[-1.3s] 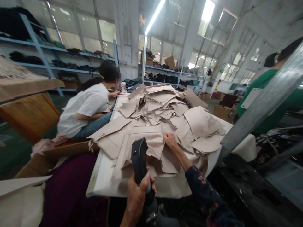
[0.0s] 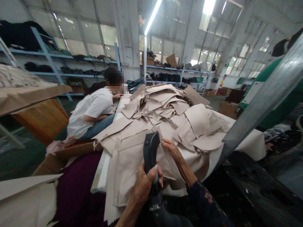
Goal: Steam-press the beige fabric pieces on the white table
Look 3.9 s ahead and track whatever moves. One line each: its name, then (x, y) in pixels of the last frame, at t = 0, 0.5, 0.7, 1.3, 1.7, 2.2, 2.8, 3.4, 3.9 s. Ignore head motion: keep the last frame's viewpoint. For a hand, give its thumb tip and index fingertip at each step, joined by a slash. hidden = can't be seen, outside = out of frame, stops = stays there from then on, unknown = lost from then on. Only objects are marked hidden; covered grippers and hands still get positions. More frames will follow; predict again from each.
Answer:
black handheld tool with hose: (151, 159) (143, 161) (149, 165) (132, 171) (126, 169) (129, 167) (121, 168) (125, 174) (142, 167)
beige fabric piece with flap and clasp: (137, 167) (135, 171) (135, 171) (138, 166) (141, 169) (147, 172) (159, 117) (153, 137) (157, 137)
left hand: (158, 164)/(158, 163) (150, 163)/(151, 166) (158, 170)/(157, 169) (140, 168)/(143, 175) (134, 165)/(137, 172) (137, 165)/(140, 172) (132, 166)/(135, 173) (134, 172)/(138, 180) (149, 165)/(152, 174)
right hand: (162, 143)/(156, 141) (159, 144)/(153, 143) (158, 142)/(153, 142) (147, 141)/(143, 133) (140, 142)/(142, 144) (145, 144)/(151, 147) (162, 110)/(160, 108) (151, 157)/(150, 160) (156, 141)/(151, 142)

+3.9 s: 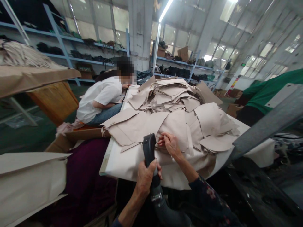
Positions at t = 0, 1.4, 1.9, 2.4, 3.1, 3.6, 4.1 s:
black handheld tool with hose: (150, 158) (158, 162) (158, 161) (160, 165) (157, 163) (152, 159) (138, 159)
beige fabric piece with flap and clasp: (166, 131) (175, 133) (181, 144) (189, 160) (190, 162) (187, 155) (171, 145)
left hand: (157, 157)/(159, 166) (169, 173)/(166, 170) (169, 168)/(165, 166) (171, 174)/(166, 169) (167, 170)/(164, 166) (163, 167)/(161, 166) (150, 164)/(150, 170)
right hand: (164, 134)/(158, 135) (169, 118)/(159, 117) unknown

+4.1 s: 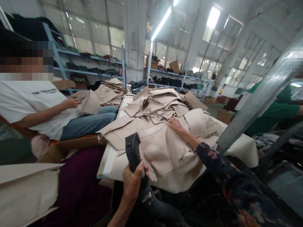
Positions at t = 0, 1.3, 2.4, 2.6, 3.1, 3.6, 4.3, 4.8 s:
black handheld tool with hose: (134, 158) (125, 157) (139, 159) (143, 160) (149, 153) (133, 162) (144, 165) (137, 155)
beige fabric piece with flap and clasp: (163, 146) (155, 159) (166, 161) (165, 163) (173, 144) (161, 135) (158, 137) (155, 138)
left hand: (144, 161)/(145, 166) (135, 158)/(138, 164) (148, 162)/(149, 168) (154, 165)/(153, 172) (159, 159)/(155, 160) (142, 165)/(142, 170) (152, 164)/(153, 173) (145, 156)/(145, 164)
right hand: (164, 123)/(165, 126) (145, 138)/(149, 139) (179, 152)/(180, 151) (176, 156)/(179, 152) (179, 135)/(177, 137) (154, 141)/(149, 136) (154, 149)/(149, 149) (153, 127)/(150, 128)

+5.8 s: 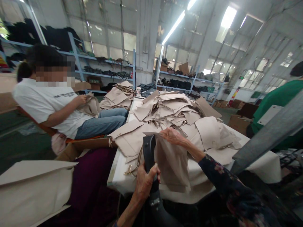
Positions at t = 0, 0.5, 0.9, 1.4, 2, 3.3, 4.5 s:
black handheld tool with hose: (150, 161) (134, 166) (141, 162) (149, 160) (140, 165) (137, 167) (140, 166)
beige fabric piece with flap and clasp: (168, 161) (168, 166) (168, 167) (170, 168) hidden (167, 134) (160, 157)
left hand: (158, 162)/(156, 165) (142, 168)/(141, 170) (148, 165)/(147, 165) (155, 162)/(154, 162) (148, 166)/(146, 167) (145, 169)/(144, 170) (147, 169)/(147, 168)
right hand: (162, 134)/(166, 139) (164, 151)/(160, 145) (165, 151)/(160, 146) (164, 152)/(161, 151) unknown

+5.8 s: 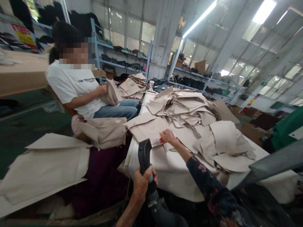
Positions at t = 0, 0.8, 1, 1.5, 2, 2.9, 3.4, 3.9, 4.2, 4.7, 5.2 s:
black handheld tool with hose: (145, 163) (141, 164) (146, 164) (158, 159) (166, 169) (150, 164) (154, 163) (160, 168) (154, 163) (149, 164) (151, 166)
beige fabric piece with flap and clasp: (148, 127) (152, 129) (156, 129) (175, 134) (177, 136) (177, 138) (177, 139) (183, 144) (182, 143) (182, 147) (175, 146)
left hand: (153, 166)/(153, 169) (150, 167)/(148, 168) (155, 168)/(154, 169) (167, 165)/(164, 165) (174, 173)/(173, 180) (159, 169)/(160, 176) (162, 167)/(162, 170) (168, 172)/(168, 179) (163, 166)/(163, 173) (158, 167)/(159, 174) (160, 170)/(160, 176)
right hand: (158, 134)/(158, 138) (153, 136)/(154, 137) (157, 134)/(159, 139) (179, 141)/(182, 151) (179, 145)/(177, 154) unknown

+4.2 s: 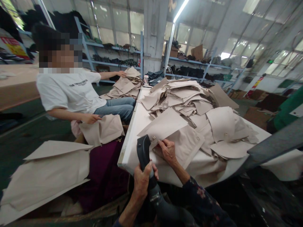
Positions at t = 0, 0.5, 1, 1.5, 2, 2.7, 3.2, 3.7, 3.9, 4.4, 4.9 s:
black handheld tool with hose: (144, 158) (139, 160) (140, 162) (143, 163) (148, 161) (139, 160) (135, 165) (138, 162) (137, 164) (148, 162) (143, 159)
beige fabric piece with flap and clasp: (172, 135) (174, 139) (168, 139) (171, 146) (176, 168) (186, 93) (165, 130) (165, 128) (166, 129) (167, 126) (168, 126)
left hand: (153, 161)/(154, 167) (148, 162)/(150, 169) (149, 165)/(151, 170) (154, 169)/(154, 171) (157, 165)/(156, 168) (148, 163)/(150, 167) (144, 166)/(147, 173) (147, 166)/(149, 173) (147, 167)/(148, 173) (156, 166)/(157, 173) (151, 164)/(152, 168)
right hand: (159, 140)/(159, 147) (162, 139)/(158, 141) (158, 132)/(155, 135) (159, 128)/(161, 132) (167, 132)/(170, 135) (184, 87)/(180, 88) (159, 146)/(157, 145) (153, 131)/(149, 137) (152, 136)/(149, 138) (153, 140)/(149, 144) (153, 148)/(148, 147)

